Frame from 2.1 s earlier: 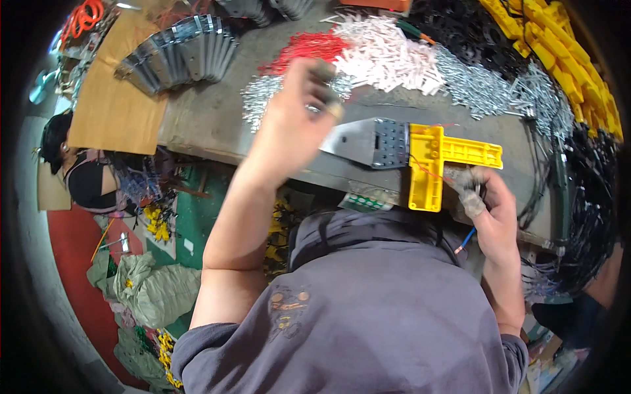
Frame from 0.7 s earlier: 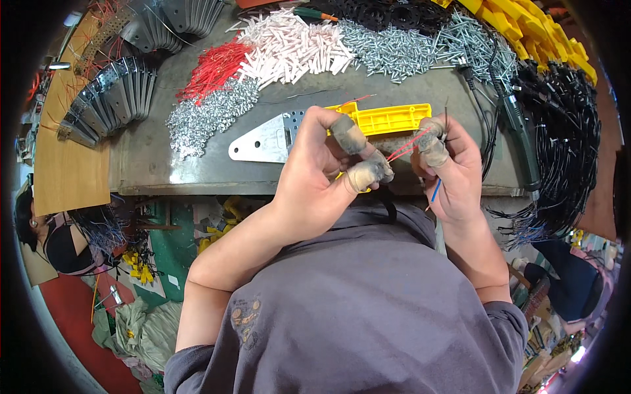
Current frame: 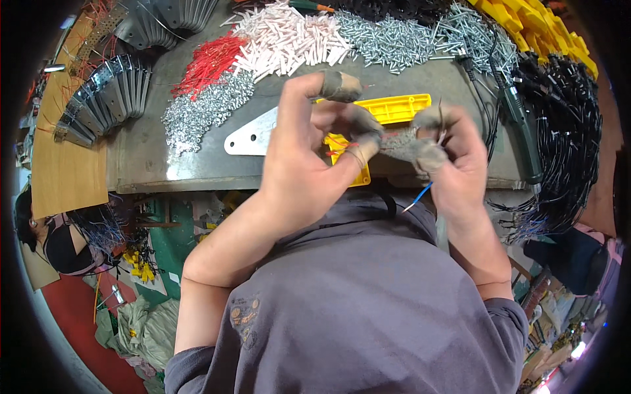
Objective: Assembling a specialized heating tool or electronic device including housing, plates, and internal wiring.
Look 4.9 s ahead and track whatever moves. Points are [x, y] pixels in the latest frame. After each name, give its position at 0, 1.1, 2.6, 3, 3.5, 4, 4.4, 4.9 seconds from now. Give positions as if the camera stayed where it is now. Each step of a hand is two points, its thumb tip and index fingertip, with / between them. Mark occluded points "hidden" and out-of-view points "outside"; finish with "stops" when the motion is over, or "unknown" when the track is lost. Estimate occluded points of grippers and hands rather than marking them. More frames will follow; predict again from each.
yellow housing half with metal heating plate and red wires: [335, 143] [341, 145] [338, 138] [337, 142] [320, 106] [294, 111] [277, 116] [337, 126]
black power cord: [490, 128] [490, 144] [476, 127] [474, 132] [474, 131] [473, 133] [475, 137] [481, 112]
left hand: [369, 146]/[337, 80] [359, 150]/[350, 97] [362, 144]/[344, 87] [355, 147]/[348, 106] [362, 152]/[360, 109] [356, 153]/[365, 102] [358, 149]/[366, 127] [337, 91]/[335, 39]
right hand: [421, 145]/[419, 123] [398, 148]/[402, 137] [384, 142]/[389, 126] [389, 141]/[391, 133] [384, 159]/[382, 148] [386, 162]/[383, 143] [384, 156]/[381, 142] [380, 107]/[374, 95]

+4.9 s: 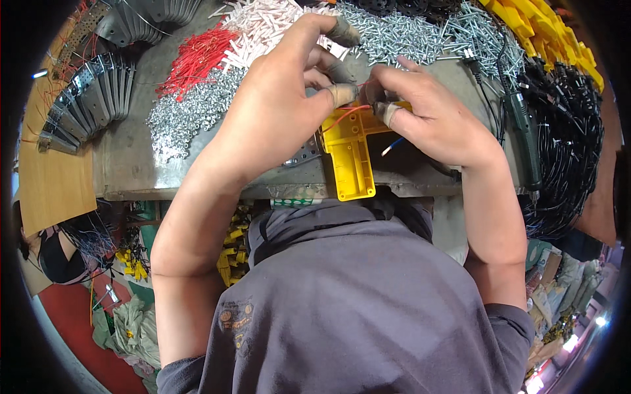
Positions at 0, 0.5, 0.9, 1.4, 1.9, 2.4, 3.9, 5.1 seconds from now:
yellow housing half with metal heating plate and red wires: [337, 130] [344, 146] [346, 157] [345, 161] [336, 120] [337, 127] [334, 129] [340, 120]
black power cord: [496, 128] [490, 129] [490, 129] [490, 129] [490, 129] [489, 145] stops
left hand: [341, 94]/[340, 35] [357, 104]/[354, 55] [357, 113]/[358, 62] [357, 107]/[350, 63] [356, 111]/[342, 63] [361, 115]/[342, 69] [355, 127]/[345, 78] [365, 120]/[368, 57]
right hand: [387, 112]/[379, 98] [421, 95]/[404, 87] [395, 115]/[389, 86] [411, 161]/[410, 138] [412, 220]/[402, 200] [414, 208]/[411, 184] [392, 125]/[392, 113] [391, 132]/[393, 110]

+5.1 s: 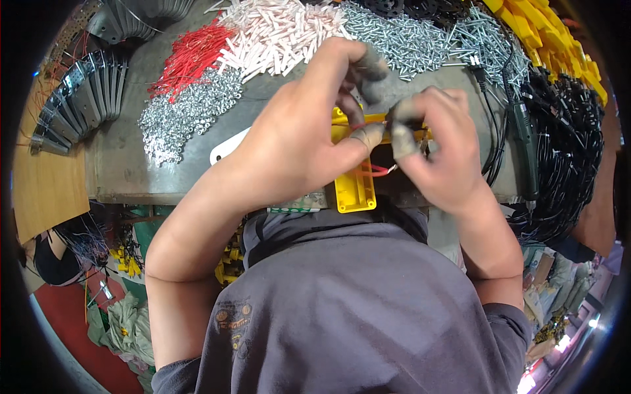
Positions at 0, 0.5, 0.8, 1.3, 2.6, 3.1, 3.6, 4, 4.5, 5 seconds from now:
yellow housing half with metal heating plate and red wires: [342, 130] [353, 175] [348, 138] [324, 144] stops
black power cord: [492, 158] [509, 146] [511, 140] [486, 157] stops
soldering iron with black and orange handle: hidden hidden hidden hidden [527, 132] [525, 140] [534, 146] [538, 183] [526, 184] [519, 186]
piece of solder wire: [267, 97] [267, 97] [279, 93] [297, 87] [314, 128] [316, 127] [319, 127] [340, 161] stops
left hand: [368, 130]/[375, 64] [360, 135]/[378, 94] [349, 140]/[362, 98] [256, 101]/[259, 63] [269, 139]/[255, 116] [271, 137]/[256, 112] [276, 137]/[265, 116] [283, 161]/[285, 148] [287, 162]/[289, 148] [291, 161]/[292, 148]
right hand: [394, 143]/[398, 121] [422, 145]/[445, 102] [445, 175]/[458, 135] [467, 217]/[480, 162] [592, 160]/[575, 117] [587, 169]/[572, 125] [591, 171]/[579, 131] [599, 212]/[586, 172] [585, 214]/[582, 177] [580, 229]/[579, 177]

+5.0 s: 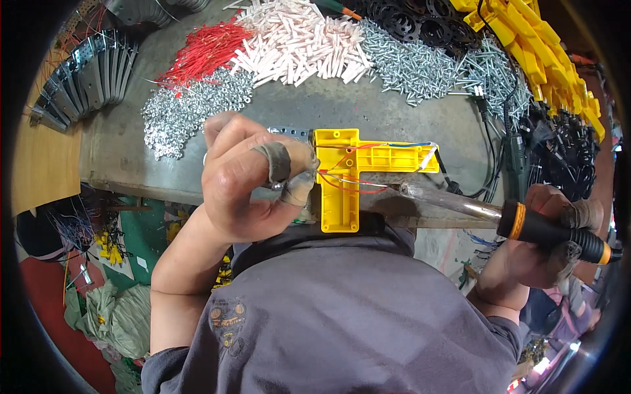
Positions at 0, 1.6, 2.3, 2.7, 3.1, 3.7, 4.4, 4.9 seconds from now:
yellow housing half with metal heating plate and red wires: [330, 160] [330, 160] [330, 160] [355, 143] [337, 165] [343, 196] [345, 168] [344, 181]
black power cord: [483, 189] [518, 143] [500, 129] [506, 178] [499, 184] [493, 186] [464, 210] [464, 210]
screwdriver with green and orange handle: [341, 9] [341, 9] [341, 9] [341, 9] [341, 9] [341, 9] [340, 7] [375, 37]
left hand: [298, 172]/[304, 160] [427, 137]/[445, 100] [419, 208]/[435, 192] [365, 185]/[370, 164] [387, 153]/[384, 99] [345, 158]/[378, 124] [329, 154]/[357, 120] [327, 165]/[354, 134]
right hand: [566, 263]/[570, 215] [461, 106]/[450, 93] [442, 151]/[425, 141] [421, 170]/[423, 163] [400, 172]/[397, 161] [402, 189]/[400, 174] [368, 12]/[370, 3] outside

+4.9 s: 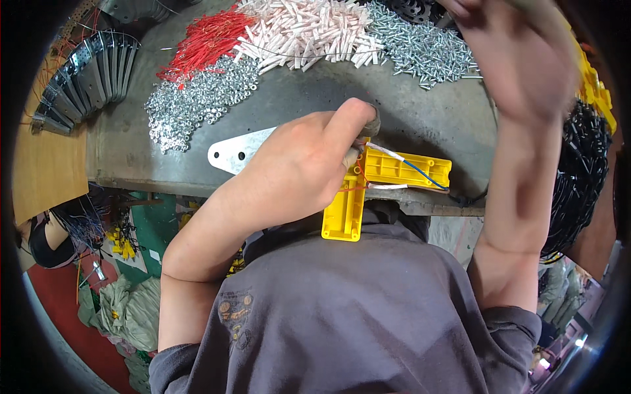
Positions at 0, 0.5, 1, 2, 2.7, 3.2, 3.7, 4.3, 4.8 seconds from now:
yellow housing half with metal heating plate and red wires: [353, 167] [353, 175] [328, 158] [352, 163] [348, 154] [355, 177] [354, 157] [332, 148] [330, 145]
black power cord: [475, 200] [475, 200] [475, 200] [475, 200] [475, 200] [486, 180] [515, 154] [495, 176] [495, 176]
screwdriver with green and orange handle: [381, 20] [466, 121] [396, 34] outside hidden hidden hidden hidden hidden
left hand: [334, 152]/[361, 119] [348, 155]/[363, 130] [363, 131]/[364, 64] [322, 167]/[344, 132] [327, 166]/[350, 118] [370, 187]/[392, 146] [332, 147]/[373, 110] [352, 243]/[366, 204] [358, 245]/[374, 203]
right hand: outside [532, 112]/[469, 150] [387, 163]/[389, 182] outside [395, 190]/[405, 151] [457, 177]/[469, 162] [448, 165]/[449, 150] [389, 163]/[370, 143] [379, 158]/[362, 144]

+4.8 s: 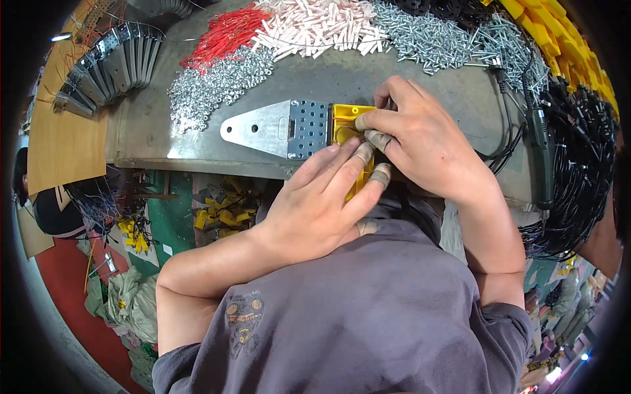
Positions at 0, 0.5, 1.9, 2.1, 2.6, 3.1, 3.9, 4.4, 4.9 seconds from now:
yellow housing half with metal heating plate and red wires: [340, 128] [340, 126] [344, 119] [343, 118] [343, 116] [354, 115] [360, 118] [348, 117] [313, 93]
yellow housing cover: hidden hidden hidden hidden hidden [577, 104] [496, 111] [368, 124] [364, 142]
left hand: [366, 228]/[382, 183] [359, 224]/[374, 191] [353, 191]/[382, 171] [352, 190]/[379, 171] [354, 190]/[382, 170] [358, 189]/[387, 168] [368, 195]/[393, 176] [354, 214]/[389, 220] [343, 166]/[401, 148]
right hand: [386, 139]/[370, 125] [375, 150]/[358, 141] [518, 81]/[516, 63] [545, 58]/[553, 53] [564, 34]/[575, 43] unknown

